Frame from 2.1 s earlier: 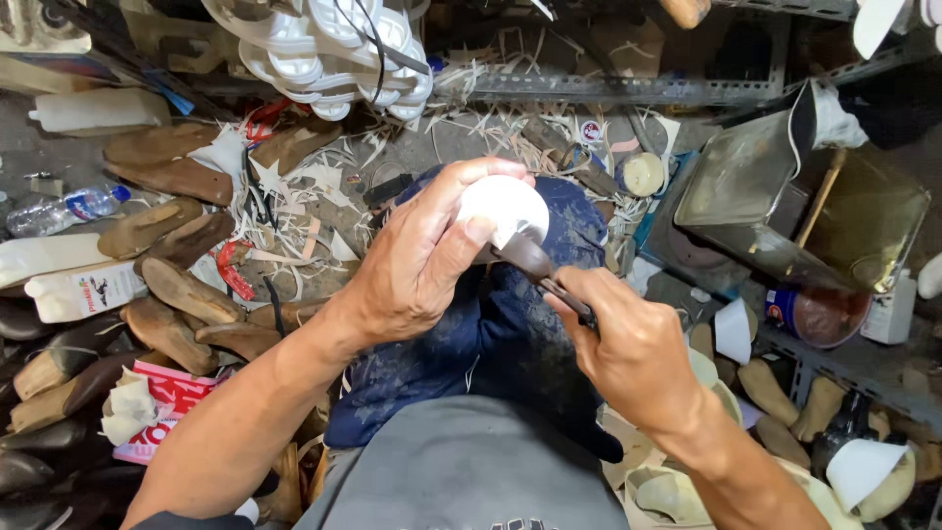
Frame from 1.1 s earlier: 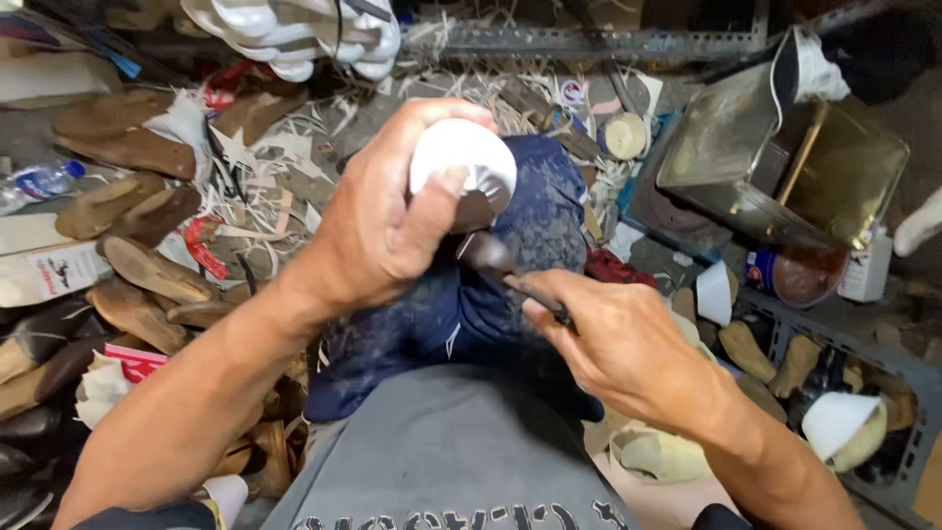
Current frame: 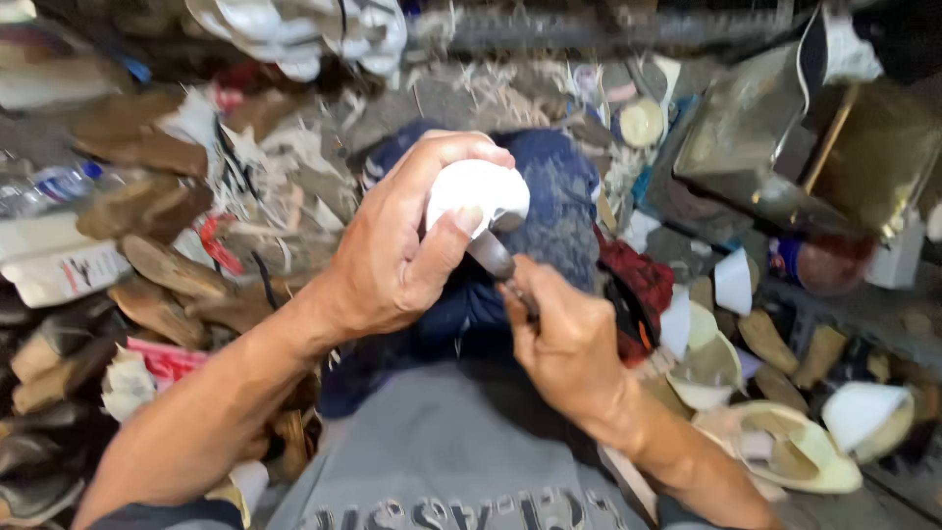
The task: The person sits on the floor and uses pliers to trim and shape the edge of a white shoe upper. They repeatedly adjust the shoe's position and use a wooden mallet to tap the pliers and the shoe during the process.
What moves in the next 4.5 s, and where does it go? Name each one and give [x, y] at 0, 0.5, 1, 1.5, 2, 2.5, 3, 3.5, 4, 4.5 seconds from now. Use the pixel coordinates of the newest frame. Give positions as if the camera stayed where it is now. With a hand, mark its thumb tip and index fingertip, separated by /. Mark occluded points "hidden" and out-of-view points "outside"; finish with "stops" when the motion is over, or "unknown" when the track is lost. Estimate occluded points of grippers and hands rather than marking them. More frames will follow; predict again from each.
white shoe on wooden last: [477, 203] [444, 202] [483, 224] [491, 233] [496, 245] [491, 246] [458, 249] [432, 252] [434, 249] [416, 252]
metal pincer pliers: [508, 277] [531, 363] [548, 341] stops
wooden-handled cobbler's hammer: outside outside outside [655, 23] [678, 31] [699, 41] [643, 173] [355, 289] [374, 278] [365, 304]
left hand: [471, 218]/[497, 166] [468, 222]/[477, 148] [498, 217]/[486, 147] [505, 240]/[482, 154] [506, 252]/[490, 161] [504, 250]/[475, 162] [438, 231]/[395, 158] [409, 241]/[377, 178] [416, 234]/[382, 178] [395, 240]/[371, 173]
right hand: [512, 299]/[507, 289] [535, 376]/[534, 341] outside [627, 180]/[634, 213] [583, 186]/[560, 179] [606, 189]/[606, 215] [653, 227]/[620, 194] [505, 282]/[500, 249] [495, 281]/[498, 258] [479, 279]/[492, 277]

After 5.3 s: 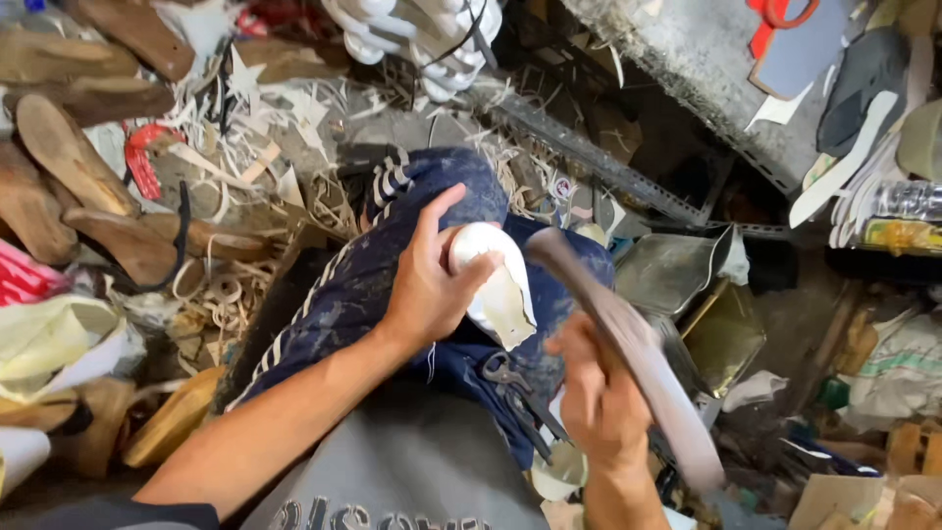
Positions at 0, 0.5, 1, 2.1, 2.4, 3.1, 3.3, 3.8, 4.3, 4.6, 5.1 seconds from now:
white shoe on wooden last: [493, 283] [482, 284] [488, 271] [521, 360] [520, 354] [506, 339] [509, 338] [501, 332] [501, 331] [516, 338] [531, 297]
wooden-handled cobbler's hammer: [618, 339] [537, 305] [608, 322] [668, 459] [670, 442] [681, 412] [722, 401] [695, 413] [661, 396] [649, 365] [664, 381]
left hand: [497, 253]/[462, 186] [496, 257]/[461, 188] [494, 257]/[459, 185] [546, 392]/[580, 306] [556, 386]/[578, 301] [523, 370]/[553, 286] [522, 373]/[548, 287] [523, 363]/[535, 274] [522, 360]/[531, 268] [535, 388]/[557, 326] [548, 374]/[567, 313]
right hand: [579, 340]/[571, 308] [516, 297]/[516, 279] [517, 312]/[524, 312] [633, 448]/[622, 418] [635, 433]/[629, 406] [645, 410]/[642, 380] [648, 398]/[629, 359] [626, 400]/[624, 375] [615, 397]/[609, 376] [623, 362]/[594, 378] [639, 370]/[625, 404]

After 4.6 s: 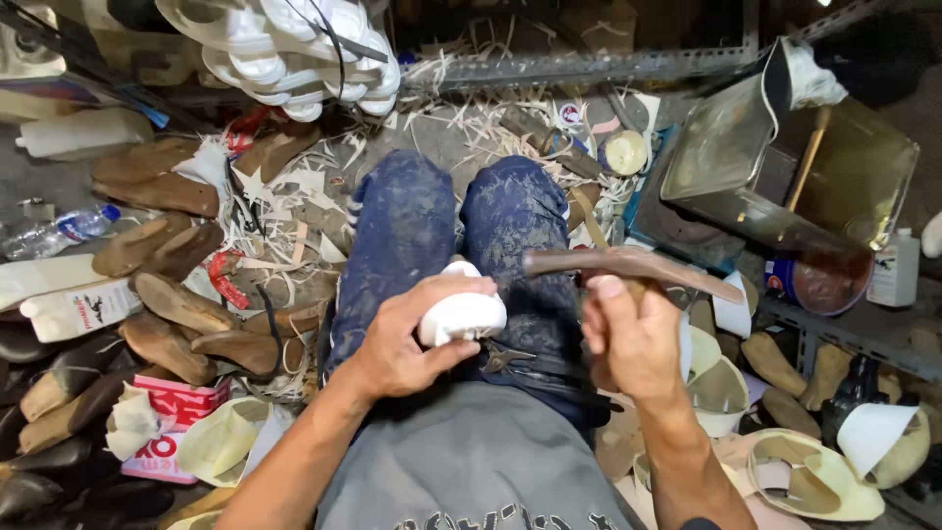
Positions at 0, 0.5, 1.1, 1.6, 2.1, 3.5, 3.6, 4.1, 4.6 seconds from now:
white shoe on wooden last: [462, 306] [454, 262] [460, 259] [449, 262] [397, 255] [439, 258] [457, 265] [477, 248] [479, 245]
metal pincer pliers: [537, 370] [537, 370] [537, 370] [537, 370] [537, 370] [592, 337] [585, 335] [547, 282] [545, 265]
wooden-handled cobbler's hammer: [630, 271] [677, 278] [657, 217] [653, 9] hidden outside stops
left hand: [477, 350]/[477, 281] [489, 330]/[462, 266] [476, 280]/[454, 246] [478, 354]/[475, 344] [347, 255]/[412, 201] [430, 319]/[465, 308] [432, 292]/[397, 244] [467, 227]/[480, 188] [462, 243]/[486, 192]
right hand: [606, 280]/[586, 308] [652, 277]/[651, 319] [622, 223]/[607, 207] [635, 48]/[616, 80] unknown

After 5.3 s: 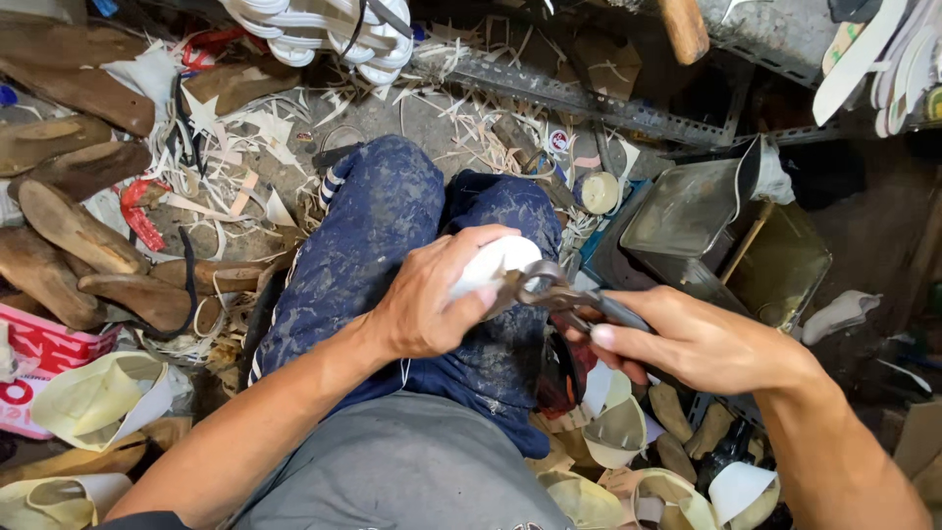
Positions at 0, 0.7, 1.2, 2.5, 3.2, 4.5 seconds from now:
white shoe on wooden last: [490, 275] [496, 293] [498, 313] [504, 308] [508, 296] [474, 266]
metal pincer pliers: [571, 300] [562, 325] [633, 359] [609, 391] [557, 379] [579, 408]
left hand: [488, 292]/[508, 235] [490, 316]/[521, 253] [546, 338]/[568, 286] [511, 342]/[545, 282] [502, 318]/[533, 286] [491, 267]/[490, 196]
right hand: [589, 336]/[580, 354] [578, 356]/[547, 356] [696, 384]/[654, 352] [593, 412]/[585, 443] [545, 414]/[533, 378] [603, 409]/[555, 384]

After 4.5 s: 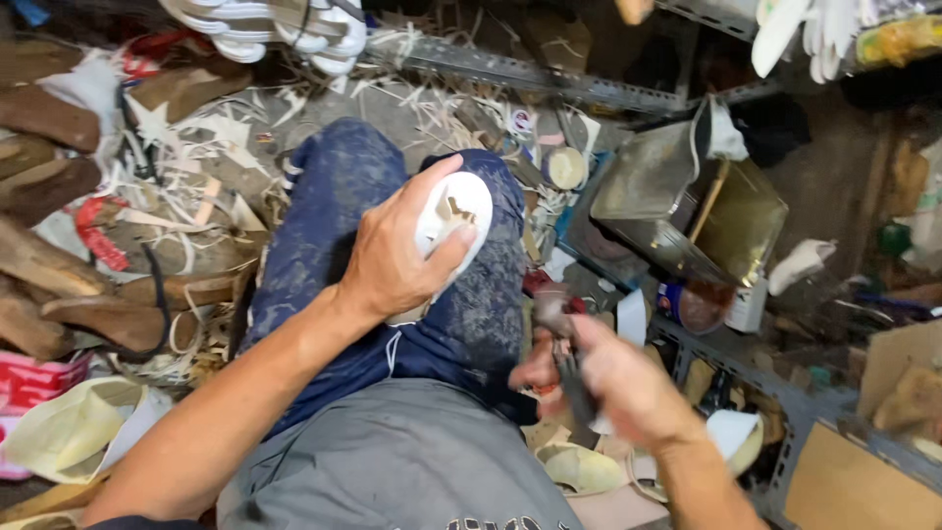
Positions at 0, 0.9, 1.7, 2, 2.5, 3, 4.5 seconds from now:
white shoe on wooden last: [449, 236] [490, 261] [492, 270] [496, 286] [485, 261] [476, 248] [474, 244]
metal pincer pliers: [564, 353] [595, 307] [581, 319] [615, 337] [555, 305] [526, 288] [546, 249]
left hand: [466, 232]/[456, 163] [488, 295]/[512, 231] [497, 295]/[531, 267] [516, 311]/[532, 269] [488, 288]/[507, 231] [476, 277]/[496, 220] [474, 242]/[489, 208]
right hand: [587, 355]/[541, 342] [576, 348]/[537, 365] [561, 366]/[534, 360] [591, 378]/[595, 416] [549, 357]/[545, 384] [516, 339]/[512, 318] [543, 295]/[526, 296]

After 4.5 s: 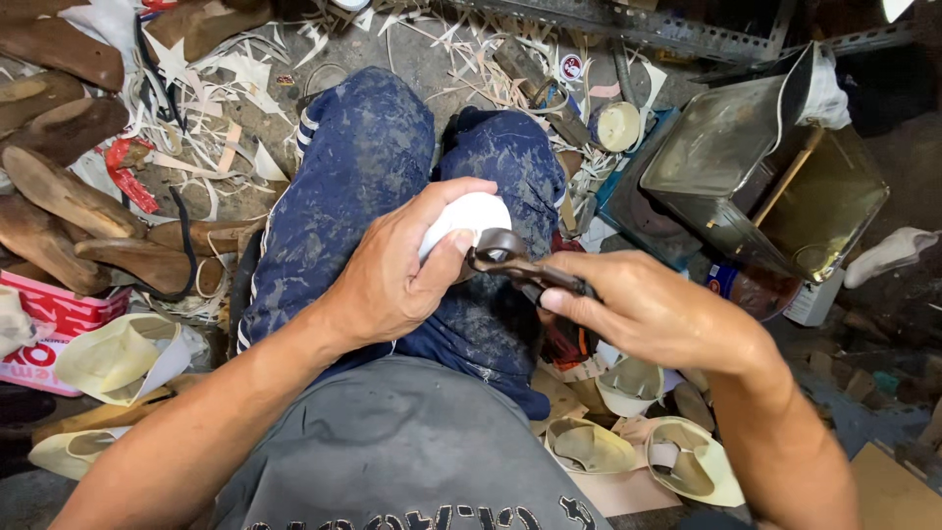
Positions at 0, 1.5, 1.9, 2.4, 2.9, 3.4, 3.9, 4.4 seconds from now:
white shoe on wooden last: [464, 236] [457, 239] [466, 243] [461, 235] [446, 208] [443, 200] [442, 200] [425, 228]
metal pincer pliers: [530, 269] [517, 345] stops
wooden-handled cobbler's hammer: hidden hidden [699, 293] [662, 254] [674, 229] [614, 264] [588, 255] [655, 267]
left hand: [462, 235]/[487, 192] [499, 265]/[479, 184] [501, 263]/[490, 178] [499, 260]/[477, 168] [475, 189]/[437, 92] [464, 186]/[426, 84] [462, 191]/[431, 90] [503, 236]/[514, 170]

